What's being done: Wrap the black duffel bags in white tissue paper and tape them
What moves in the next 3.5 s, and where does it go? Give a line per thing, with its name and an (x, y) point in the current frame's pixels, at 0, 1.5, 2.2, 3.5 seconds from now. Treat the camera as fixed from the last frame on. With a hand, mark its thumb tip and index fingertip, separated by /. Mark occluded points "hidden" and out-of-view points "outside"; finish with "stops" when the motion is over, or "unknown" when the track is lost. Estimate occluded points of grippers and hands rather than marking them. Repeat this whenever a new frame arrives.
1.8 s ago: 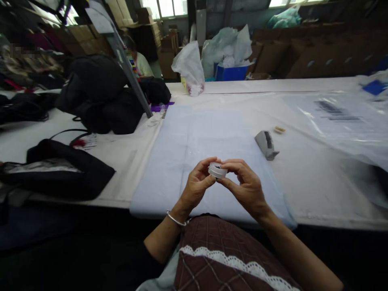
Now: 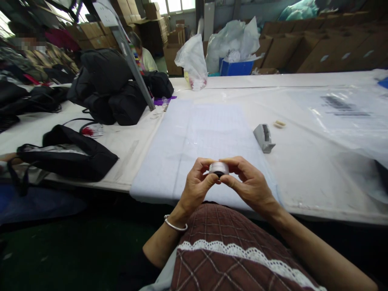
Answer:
roll of clear tape with black core: (219, 169) (226, 160) (217, 164) (242, 185)
left hand: (220, 176)/(217, 167) (228, 166)/(222, 157) (218, 169)/(217, 162) (239, 186)/(242, 182)
right hand: (220, 178)/(221, 166) (230, 166)/(230, 157) (223, 166)/(218, 159) (243, 190)/(238, 179)

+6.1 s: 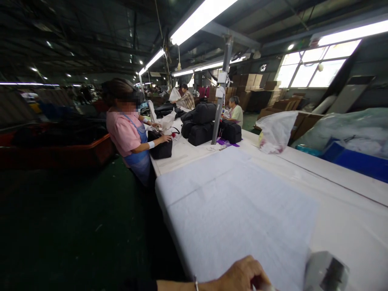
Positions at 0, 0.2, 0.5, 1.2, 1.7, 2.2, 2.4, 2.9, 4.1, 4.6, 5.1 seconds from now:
roll of clear tape with black core: (264, 287) (265, 268) (260, 257) (252, 232) (259, 244) (262, 249) (261, 250) (264, 253) (261, 243) (258, 244) (250, 237)
left hand: outside (266, 265)/(259, 259) (258, 249)/(259, 242) (249, 227)/(256, 224) (259, 241)/(266, 232) (262, 250)/(271, 240) (263, 251)/(272, 240) (265, 253)/(275, 247) (260, 246)/(269, 236) (260, 248)/(264, 232) (251, 239)/(252, 223)

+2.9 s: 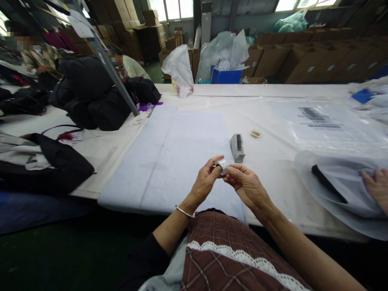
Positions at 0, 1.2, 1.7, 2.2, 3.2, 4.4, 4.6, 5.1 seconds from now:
roll of clear tape with black core: (221, 167) (217, 163) (215, 165) (209, 165) (209, 155) (202, 155) (200, 155) (197, 154)
left hand: (222, 167)/(223, 157) (217, 165)/(218, 154) (218, 166)/(215, 154) (211, 166)/(206, 155) (210, 156)/(210, 147) (201, 153)/(207, 150) (200, 153)/(206, 149) (198, 153)/(202, 147)
right hand: (229, 168)/(229, 168) (223, 165)/(225, 163) (221, 167)/(219, 165) unknown

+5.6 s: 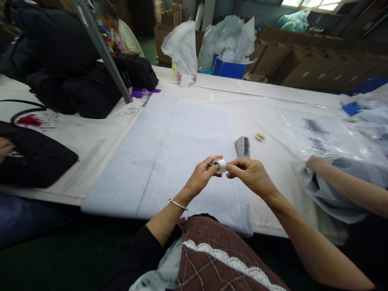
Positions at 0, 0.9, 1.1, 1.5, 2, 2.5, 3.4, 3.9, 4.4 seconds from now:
roll of clear tape with black core: (219, 166) (220, 165) (219, 165) (222, 168) (225, 171) (226, 175) (230, 181) stops
left hand: (221, 165)/(223, 157) (221, 165)/(222, 157) (221, 164)/(221, 157) (224, 167)/(225, 161) (225, 167)/(229, 166) (227, 171)/(230, 170) (231, 177)/(235, 177) stops
right hand: (228, 166)/(226, 169) (230, 165)/(227, 169) (229, 164)/(226, 168) (232, 167)/(230, 169) (232, 168)/(225, 166) (233, 171)/(226, 172) (237, 176)/(235, 181) (238, 178)/(234, 179) (243, 180)/(241, 182)

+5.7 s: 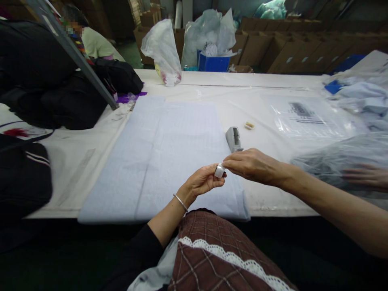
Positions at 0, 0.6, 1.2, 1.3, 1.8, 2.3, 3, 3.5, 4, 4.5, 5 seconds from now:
roll of clear tape with black core: (219, 171) (229, 176) (221, 165) (225, 165) (238, 170) (247, 175) (252, 166) (255, 171) (261, 177) (263, 178) (258, 179)
left hand: (221, 166)/(224, 169) (226, 171)/(233, 168) (224, 164)/(224, 154) (227, 164)/(226, 155) (241, 169)/(234, 160) (254, 176)/(244, 164) (252, 162)/(251, 156) (261, 177)/(253, 158) (259, 179)/(260, 163) (262, 182)/(263, 167) (260, 182)/(257, 167)

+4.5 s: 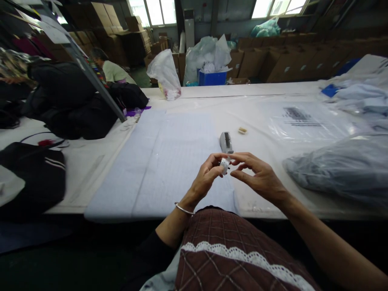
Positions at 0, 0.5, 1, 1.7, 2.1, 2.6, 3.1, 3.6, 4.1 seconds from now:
roll of clear tape with black core: (225, 166) (223, 167) (219, 159) (220, 162) (215, 159) (206, 157) (197, 158) (192, 155) (190, 154)
left hand: (224, 169)/(228, 158) (224, 169)/(226, 159) (224, 165)/(219, 151) (226, 169)/(220, 154) (223, 164)/(214, 152) (215, 162)/(205, 152) (206, 164)/(196, 154) (201, 161)/(192, 152) (199, 160)/(189, 151)
right hand: (233, 170)/(229, 156) (226, 169)/(220, 159) (230, 157)/(227, 154) (225, 161)/(222, 158) (222, 158)/(220, 154) (211, 155)/(215, 151) (202, 155)/(207, 154) (194, 152)/(201, 151) (191, 151)/(197, 151)

